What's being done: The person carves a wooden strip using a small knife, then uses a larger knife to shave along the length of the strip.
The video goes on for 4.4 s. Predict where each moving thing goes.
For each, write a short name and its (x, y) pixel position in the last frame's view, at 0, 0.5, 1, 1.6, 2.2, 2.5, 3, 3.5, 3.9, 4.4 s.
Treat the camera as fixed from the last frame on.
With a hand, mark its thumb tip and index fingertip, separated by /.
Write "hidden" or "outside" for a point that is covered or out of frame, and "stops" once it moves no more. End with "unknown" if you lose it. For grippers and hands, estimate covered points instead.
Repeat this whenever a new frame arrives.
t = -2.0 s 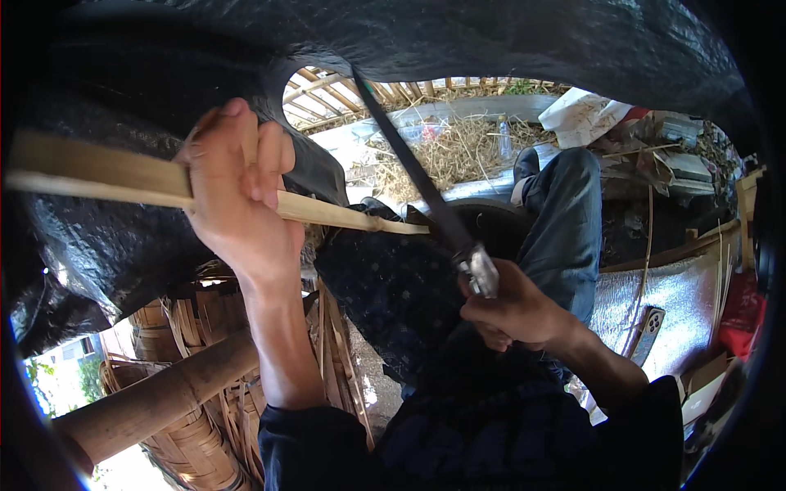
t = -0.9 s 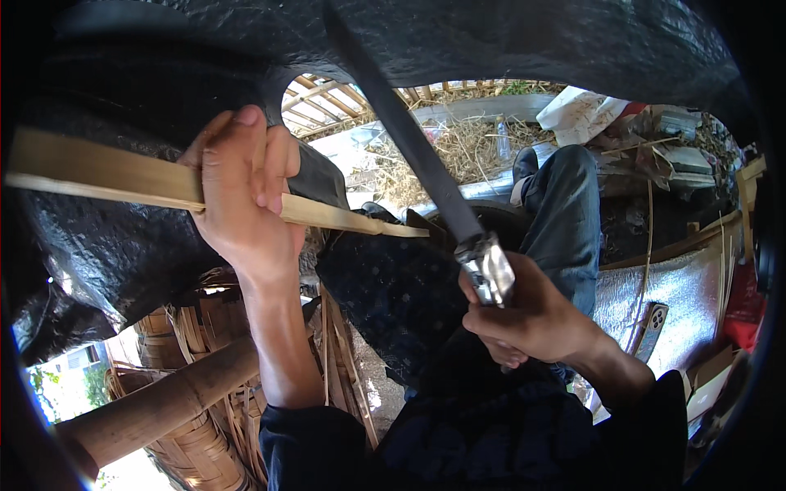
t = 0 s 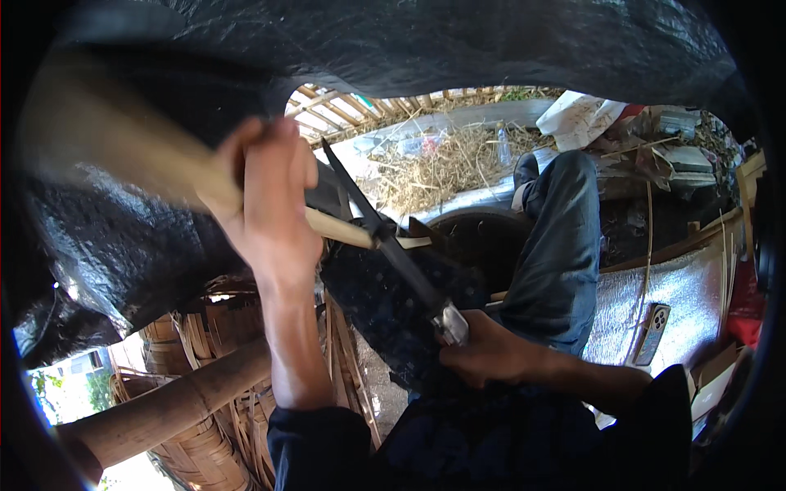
long bamboo strip: (203, 178) (198, 208) (225, 236) (201, 226) (211, 257) (227, 253) (238, 257) (244, 248) (245, 262) (239, 245)
large dark-bladed knife with metal handle: (403, 261) (438, 198) (484, 172) (437, 214) (392, 262) (393, 261) (408, 251) (396, 237) (405, 252) (416, 215)
left hand: (251, 122)/(265, 132) (248, 127)/(257, 185) (269, 181)/(297, 187) (222, 183)/(241, 229) (227, 201)/(256, 250) (261, 202)/(278, 248) (291, 206)/(300, 248) (298, 199)/(306, 240) (298, 207)/(308, 249) (297, 198)/(301, 240)
right hand: (445, 354)/(453, 343) (462, 330)/(474, 323) (494, 308)/(506, 290) (472, 332)/(479, 322) (450, 353)/(445, 342) (457, 346)/(452, 335) (457, 337)/(461, 327) (452, 340)/(443, 322) (451, 343)/(454, 337) (464, 339)/(464, 325)

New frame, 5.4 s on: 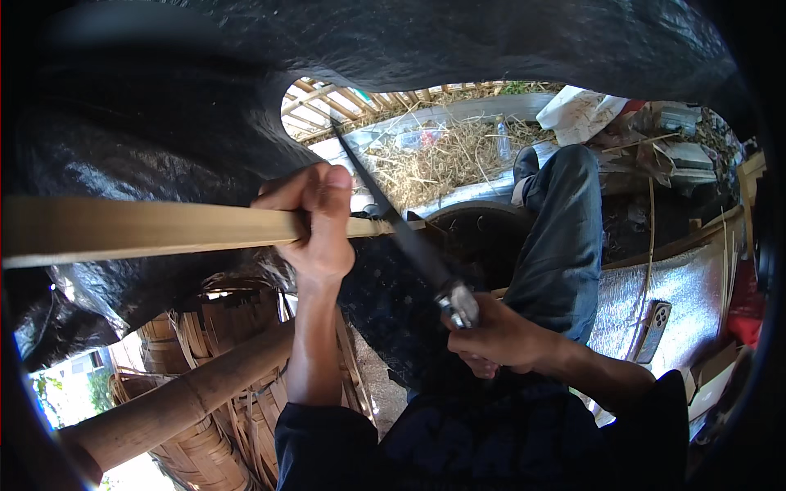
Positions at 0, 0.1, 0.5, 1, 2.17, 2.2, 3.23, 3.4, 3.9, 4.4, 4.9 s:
long bamboo strip: (246, 227) (243, 230) (251, 225) (256, 260) (240, 251) (239, 252) (250, 238) (245, 248) (237, 253) (244, 245) (242, 241)
large dark-bladed knife with metal handle: (410, 242) (410, 231) (445, 205) (470, 180) (414, 216) (414, 216) (407, 248) (395, 247) (397, 244) (395, 254) (404, 237)
left hand: (331, 174)/(326, 216) (339, 168)/(327, 214) (334, 168)/(330, 211) (327, 203)/(328, 204) (287, 197)/(303, 210) (283, 195)/(297, 213) (297, 174)/(308, 197) (298, 185)/(306, 212) (288, 185)/(301, 225) (290, 182)/(302, 225) (290, 186)/(309, 191)
right hand: (450, 342)/(457, 329) (452, 340)/(463, 327) (465, 328)/(473, 319) (493, 316)/(503, 303) (459, 347)/(456, 329) (458, 350)/(455, 334) (453, 347)/(453, 335) (459, 349)/(460, 336) (452, 344)/(450, 325) (453, 355)/(450, 339) (452, 341)/(450, 325)

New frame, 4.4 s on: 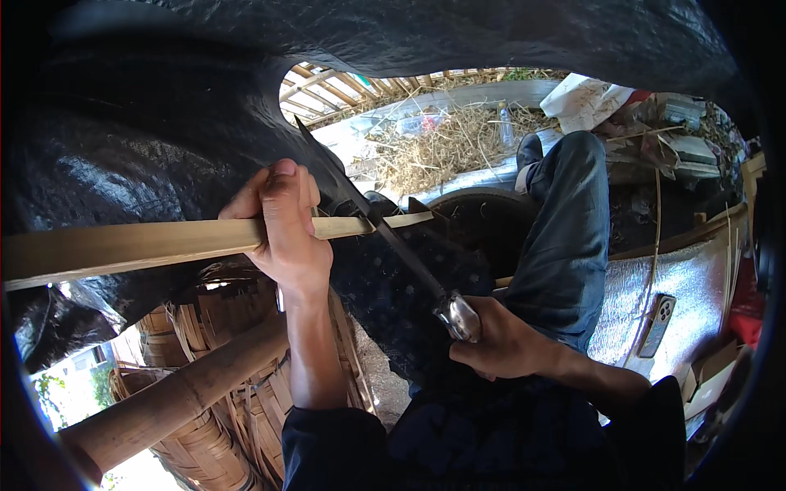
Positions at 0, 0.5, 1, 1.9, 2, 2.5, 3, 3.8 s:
long bamboo strip: (231, 236) (230, 231) (233, 223) (220, 242) (217, 232) (215, 228) (209, 238) (207, 184)
large dark-bladed knife with metal handle: (395, 242) (404, 224) (411, 221) (404, 228) (395, 254) (396, 257) (397, 253) (422, 220)
left hand: (280, 166)/(294, 212) (280, 170)/(301, 175) (289, 158)/(307, 153) (241, 177)/(267, 196) (238, 183)/(262, 204) (236, 183)/(255, 213) (233, 184)/(249, 216) (234, 129)/(245, 189)
right hand: (457, 349)/(453, 332) (456, 335)/(453, 318) (462, 331)/(464, 320) (453, 358)/(446, 330) (449, 356)/(444, 335) (448, 358)/(446, 343) (453, 345)/(452, 320) (463, 325)/(464, 311)

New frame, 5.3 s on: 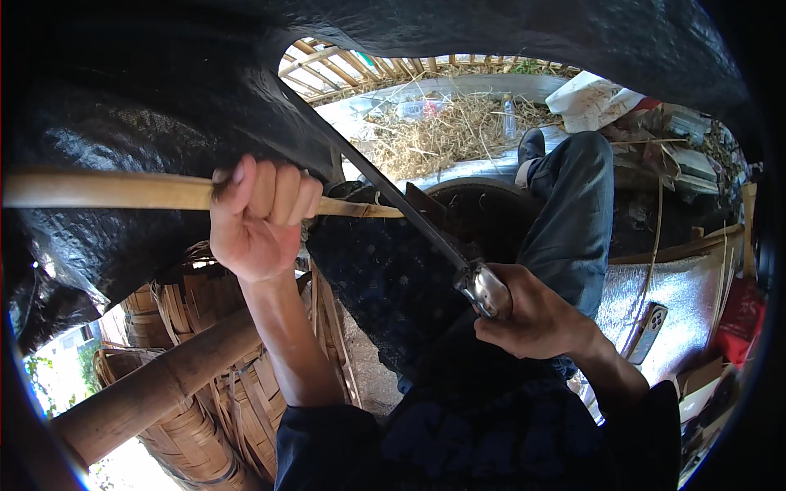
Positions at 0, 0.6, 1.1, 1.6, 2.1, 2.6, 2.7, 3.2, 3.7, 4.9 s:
long bamboo strip: (196, 193) (204, 237) (181, 201) (186, 184) (193, 180) (192, 176) (193, 173) (190, 180) (185, 185) (244, 185)
large dark-bladed knife with metal handle: (407, 209) (419, 220) (430, 221) (402, 233) (400, 233) (399, 223) (387, 211) (408, 204) (404, 194) (457, 196)
left hand: (235, 158)/(244, 217) (221, 241)/(274, 258) (191, 149)/(239, 200) (220, 126)/(237, 177) (222, 143)/(236, 179) (230, 130)/(243, 165) (226, 134)/(239, 168) (216, 136)/(230, 162) (210, 141)/(221, 159) (279, 134)/(290, 179)
right hand: (483, 323)/(479, 293) (493, 322)/(496, 306) (492, 331)/(495, 286) (458, 324)/(458, 296) (454, 326)/(454, 307) (457, 312)/(461, 292) (456, 311)/(458, 288) (473, 313)/(476, 293) (456, 317)/(458, 301) (497, 300)/(500, 291)

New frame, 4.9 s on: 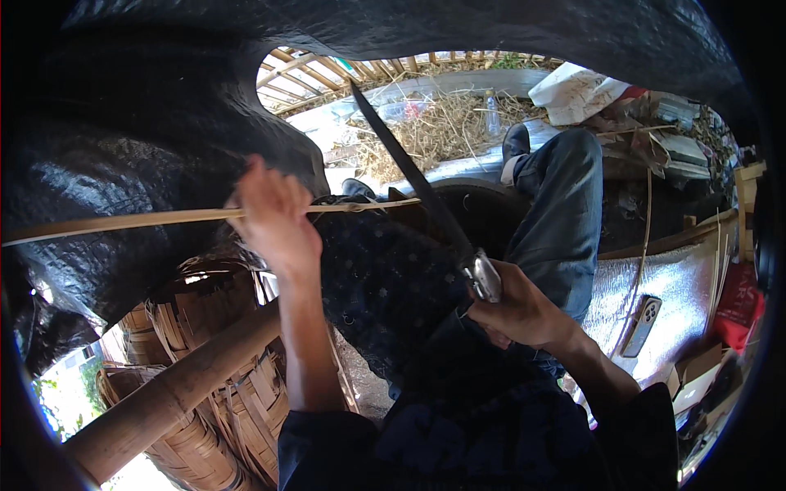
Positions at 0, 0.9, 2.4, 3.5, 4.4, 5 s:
long bamboo strip: (215, 214) (180, 226) hidden (171, 272) (171, 272) (176, 260)
large dark-bladed knife with metal handle: (434, 205) (401, 225) (400, 229) (381, 230) (366, 238) (376, 250)
left hand: (245, 158)/(259, 204) (202, 170)/(226, 223) unknown
right hand: (479, 310)/(482, 300) (458, 319)/(453, 304) (460, 283)/(462, 272) (443, 308)/(441, 285) (436, 303)/(434, 280) (431, 312)/(427, 286)

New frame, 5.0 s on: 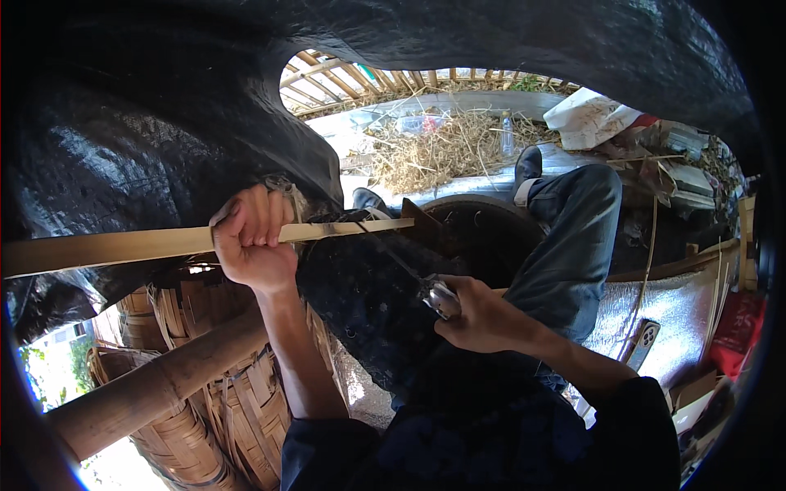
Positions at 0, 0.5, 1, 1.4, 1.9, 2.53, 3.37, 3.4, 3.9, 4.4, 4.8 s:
long bamboo strip: (199, 241) (210, 221) (209, 217) (215, 218) (208, 216) (167, 244) (199, 268) (196, 271) (209, 292) (156, 313) (170, 290)
large dark-bladed knife with metal handle: (391, 254) (404, 237) (411, 236) (426, 240) (437, 236) (450, 242) (411, 249) (403, 259) (376, 283) (371, 288) (379, 278)
left hand: (235, 207)/(247, 244) (250, 192)/(258, 229) (253, 187)/(258, 226) (256, 188)/(262, 229) (249, 187)/(256, 225) (197, 203)/(212, 236) (233, 231)/(250, 260) (229, 234)/(246, 263) (235, 242)/(258, 277) (173, 267)/(214, 287) (184, 239)/(215, 273)
right hand: (439, 319)/(437, 293) (453, 305)/(454, 296) (458, 295)/(460, 286) (463, 288)/(466, 278) (467, 279)/(473, 271) (492, 278)/(494, 274) (466, 341)/(466, 329) (459, 350)/(456, 338) (444, 378)/(437, 357) (446, 380)/(439, 359) (447, 372)/(443, 351)

